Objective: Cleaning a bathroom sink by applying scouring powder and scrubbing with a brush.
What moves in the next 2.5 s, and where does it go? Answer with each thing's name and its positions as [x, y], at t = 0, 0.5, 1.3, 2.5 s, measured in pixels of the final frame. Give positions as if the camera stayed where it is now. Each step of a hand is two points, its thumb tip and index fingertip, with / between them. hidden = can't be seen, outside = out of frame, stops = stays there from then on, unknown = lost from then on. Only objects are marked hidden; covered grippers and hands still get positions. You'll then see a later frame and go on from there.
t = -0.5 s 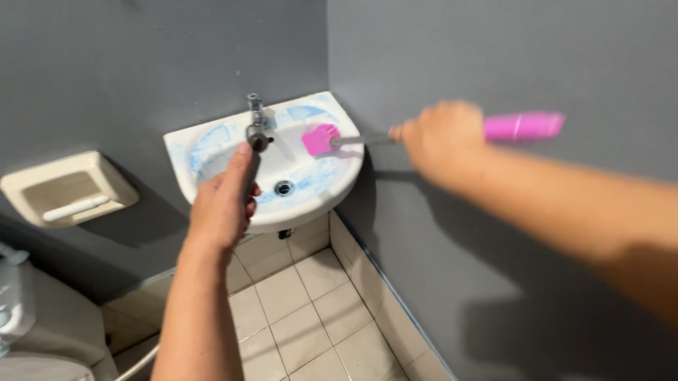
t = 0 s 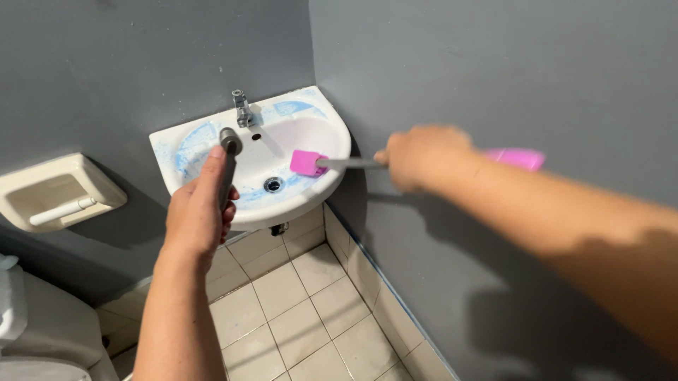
pink long-handled scrub brush: [371, 163] [374, 119] [351, 184] [374, 142]
metal handheld bidet sprayer: [228, 164] [223, 167] [213, 174] [202, 186]
left hand: [216, 149]/[235, 197] [211, 152]/[231, 202] [201, 160]/[222, 207] [186, 173]/[209, 220]
right hand: [395, 153]/[392, 150] [391, 126]/[403, 122] [376, 191]/[375, 185] [388, 161]/[381, 141]

